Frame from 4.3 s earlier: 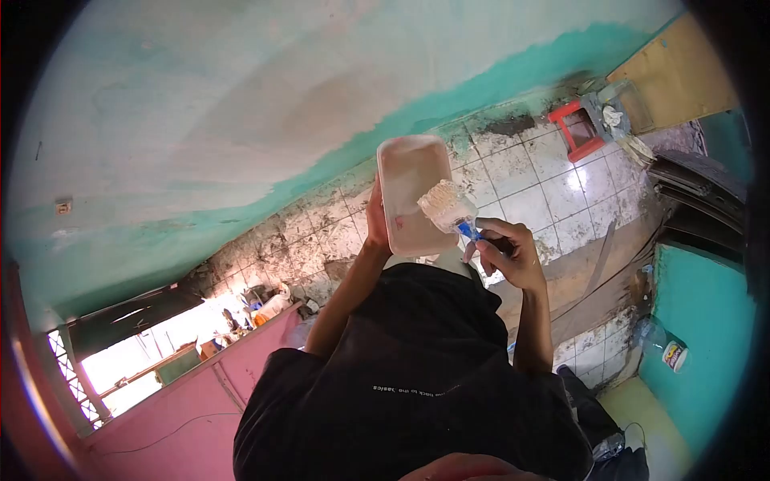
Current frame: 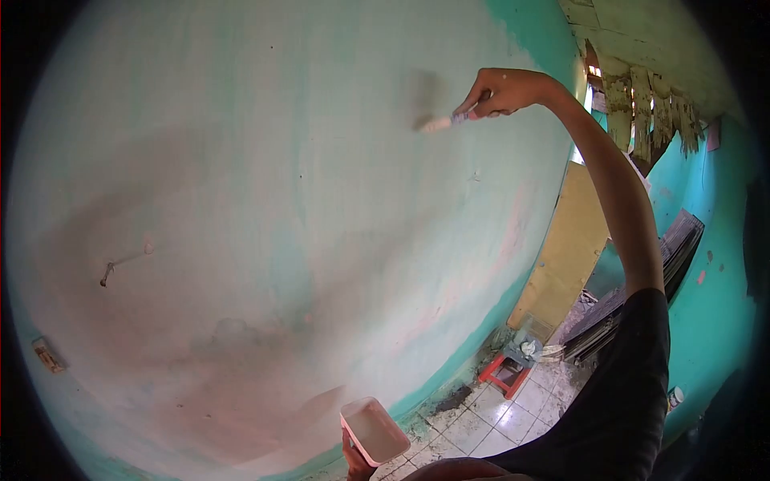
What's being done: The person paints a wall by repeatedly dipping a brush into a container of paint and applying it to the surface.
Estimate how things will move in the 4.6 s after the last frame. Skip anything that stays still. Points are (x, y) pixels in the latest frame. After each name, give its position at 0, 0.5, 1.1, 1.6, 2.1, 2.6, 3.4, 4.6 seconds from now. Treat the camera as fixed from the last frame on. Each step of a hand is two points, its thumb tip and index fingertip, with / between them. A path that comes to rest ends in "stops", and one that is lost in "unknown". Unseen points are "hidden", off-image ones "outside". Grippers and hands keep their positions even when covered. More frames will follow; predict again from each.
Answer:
pink rectangular paint container: (374, 432) (364, 440) (340, 456) (331, 453) (395, 436) (462, 419) stops
blue-handled paintbrush: (452, 120) (419, 264) (390, 362) (382, 325) (434, 396) (487, 415) (488, 426) (483, 423)
left hand: (344, 428)/(368, 415) (333, 436)/(358, 425) (307, 453)/(333, 444) (310, 452)/(326, 433) (395, 430)/(399, 414) (431, 422)/(443, 407) (442, 427)/(452, 411) (436, 428)/(444, 412)
right hand: (473, 114)/(476, 119) outside (400, 369)/(391, 366) (384, 338)/(383, 323) (446, 399)/(433, 389) (501, 410)/(488, 414) (500, 419)/(491, 425) (494, 419)/(484, 423)

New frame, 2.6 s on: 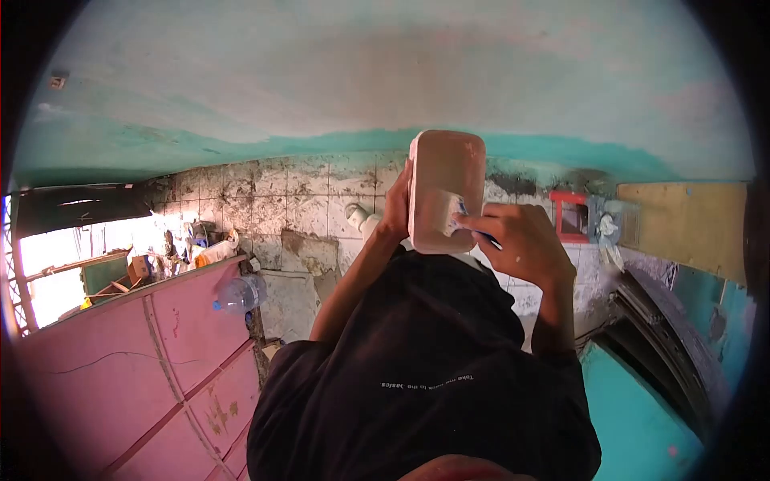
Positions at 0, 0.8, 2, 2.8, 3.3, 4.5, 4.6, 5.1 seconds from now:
pink rectangular paint container: (446, 192) (446, 203) (447, 201) (395, 190) (330, 173) (322, 248) (330, 260) (341, 266)
blue-handled paintbrush: (461, 220) (450, 237) (452, 225) (406, 216) (341, 183) (417, 142) (419, 141) (424, 115)
left hand: (405, 159)/(443, 155) (407, 176)/(445, 170) (407, 172)/(439, 164) (355, 173)/(380, 159) (294, 157)/(325, 145) (298, 238)/(310, 234) (306, 245)/(318, 241) (321, 261)/(331, 257)
right hand: (482, 238)/(461, 221) (472, 247)/(455, 240) (470, 238)/(454, 227) (431, 225)/(414, 212) (353, 203)/(357, 174) (415, 146)/(414, 154) (416, 143)/(415, 153) (419, 123)/(417, 126)

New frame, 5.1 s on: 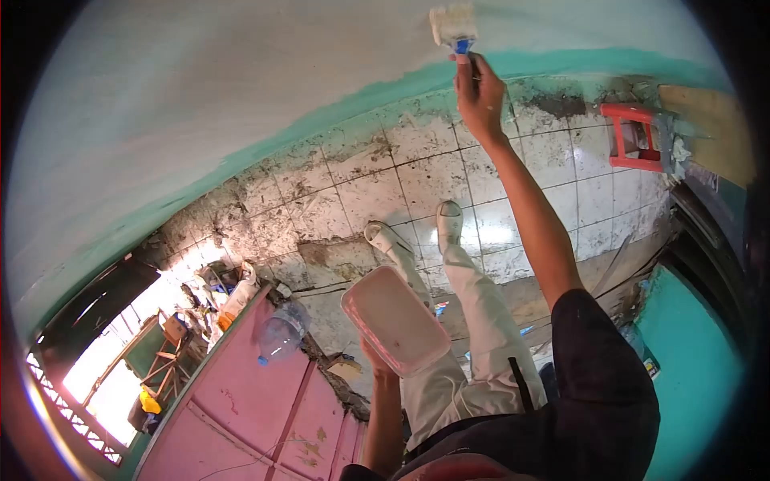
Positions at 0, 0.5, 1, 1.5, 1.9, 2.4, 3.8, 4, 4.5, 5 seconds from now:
pink rectangular paint container: (396, 321) (389, 320) (371, 305) (361, 305) (359, 307) (340, 318) (322, 317) (323, 319) (351, 306) (382, 299)
blue-handled paintbrush: (461, 43) (454, 59) (452, 83) (454, 53) (451, 73) outside outside (464, 65) (471, 27) outside
left hand: (366, 326)/(377, 310) (360, 321)/(372, 308) (340, 308)/(352, 296) (331, 303)/(345, 292) (325, 302)/(340, 291) (298, 315)/(317, 297) (282, 314)/(298, 296) (280, 316)/(298, 296) (313, 308)/(328, 288) (349, 303)/(359, 284)
right hand: (459, 61)/(454, 66) (454, 69)/(451, 78) (451, 85)/(450, 99) (452, 71)/(449, 81) (450, 78)/(451, 97) (466, 13)/(459, 36) (465, 9)/(461, 40) (464, 66)/(476, 92) (471, 41)/(464, 59) outside/(505, 22)

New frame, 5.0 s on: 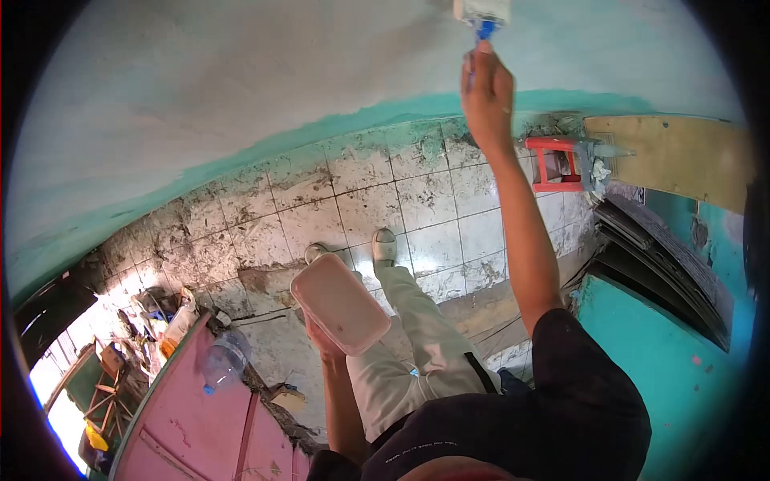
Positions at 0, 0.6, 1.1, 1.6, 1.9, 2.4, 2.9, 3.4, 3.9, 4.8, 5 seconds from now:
pink rectangular paint container: (340, 303) (333, 320) (326, 309) (265, 330) (241, 334) (226, 305) (238, 232) (246, 223) (226, 237) (219, 247) (222, 254)
blue-handled paintbrush: (484, 26) (409, 111) outside (430, 83) hidden hidden (482, 6) (458, 20) hidden outside (518, 5)
left hand: (311, 307)/(318, 291) (308, 324)/(316, 310) (278, 306)/(300, 285) (218, 332)/(238, 306) (186, 332)/(211, 304) (166, 309)/(196, 270) (179, 239)/(212, 199) (185, 230)/(231, 190) (172, 250)/(214, 202) (154, 229)/(188, 199) (155, 250)/(188, 220)
right hand: (475, 50)/(463, 76) (410, 113)/(409, 129) (525, 8)/(508, 51) (428, 74)/(427, 103) unknown

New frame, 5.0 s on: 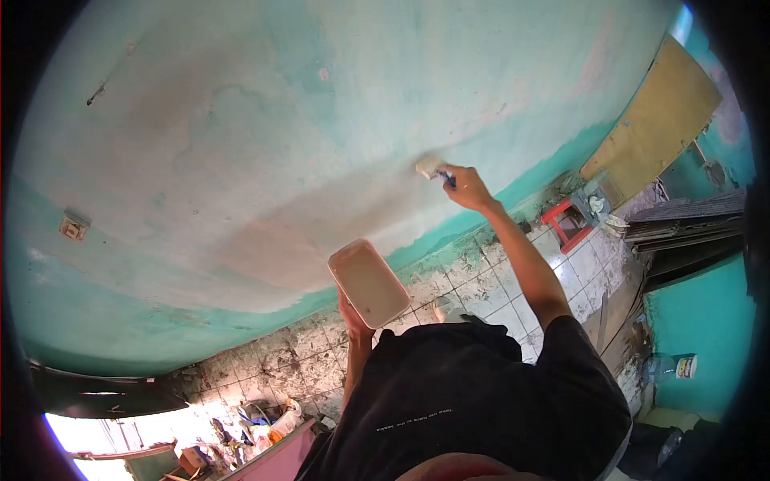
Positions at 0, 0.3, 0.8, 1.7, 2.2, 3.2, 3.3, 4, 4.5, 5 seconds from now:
pink rectangular paint container: (369, 284) (368, 290) (365, 300) (340, 321) (371, 334) (372, 327) (370, 323) (360, 291) (363, 283) (371, 277)
blue-handled paintbrush: (440, 172) (460, 46) (442, 168) (366, 264) (377, 349) (394, 336) (403, 325) (451, 59) (435, 108) (439, 154)
left hand: (339, 285)/(355, 272) (337, 290)/(356, 275) (334, 300)/(353, 286) (334, 314)/(344, 290) (334, 325)/(359, 307) (339, 324)/(362, 303) unknown
right hand: (448, 181)/(438, 161) (466, 73)/(464, 47) (450, 174)/(443, 166) (386, 277)/(367, 259) (404, 348)/(384, 342) (423, 345)/(400, 324) (424, 337)/(407, 309) (461, 84)/(457, 58) (451, 113)/(445, 107) (449, 160)/(446, 157)

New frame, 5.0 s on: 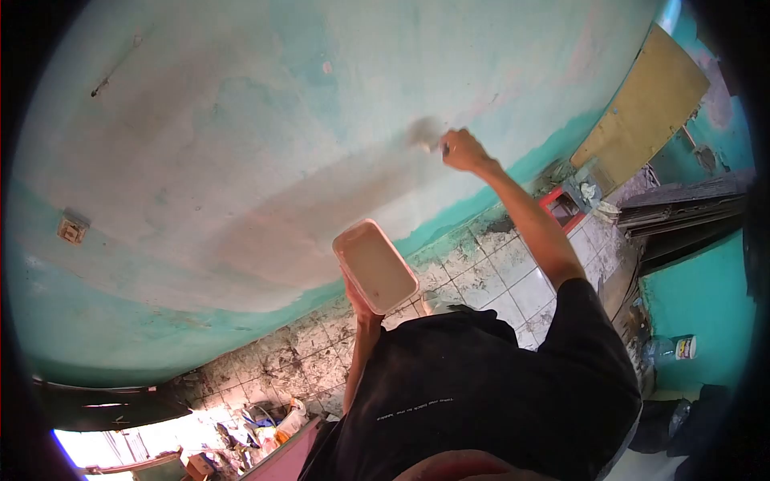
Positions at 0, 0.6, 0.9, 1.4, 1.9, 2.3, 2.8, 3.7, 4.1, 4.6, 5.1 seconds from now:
pink rectangular paint container: (375, 267) (368, 266) (367, 254) (380, 233) (376, 242) (370, 239) (353, 254) (374, 247) (371, 252) (351, 269) (354, 278)
blue-handled paintbrush: (437, 144) (434, 160) outside (433, 131) (431, 163) (447, 12) (430, 59) outside (439, 148) (424, 96) outside
left hand: (327, 292)/(346, 273) (324, 286)/(340, 267) (334, 257)/(351, 239) (348, 236)/(368, 218) (346, 244)/(361, 226) (335, 239)/(355, 223) (317, 255)/(339, 239) (338, 243)/(367, 231) (331, 253)/(364, 241) (311, 267)/(340, 251) (317, 276)/(340, 261)
right hand: (447, 149)/(443, 146) (440, 153)/(436, 144) outside (444, 140)/(441, 138) (437, 168)/(434, 152) (457, 24)/(451, 7) (439, 61)/(443, 54) outside (447, 150)/(442, 144) (427, 111)/(423, 94) outside

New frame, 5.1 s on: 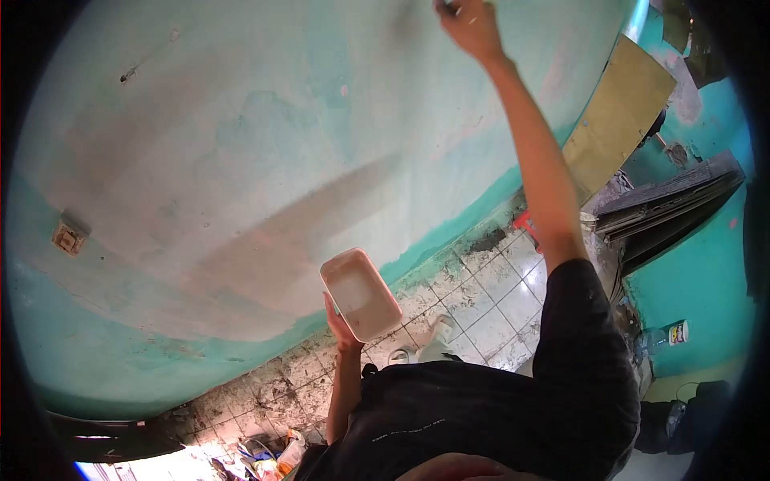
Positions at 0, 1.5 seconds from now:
pink rectangular paint container: (361, 295) (399, 276)
blue-handled paintbrush: (445, 5) (428, 145)
left hand: (325, 295)/(346, 280) (370, 279)/(385, 258)
right hand: (437, 4)/outside (428, 158)/(428, 142)

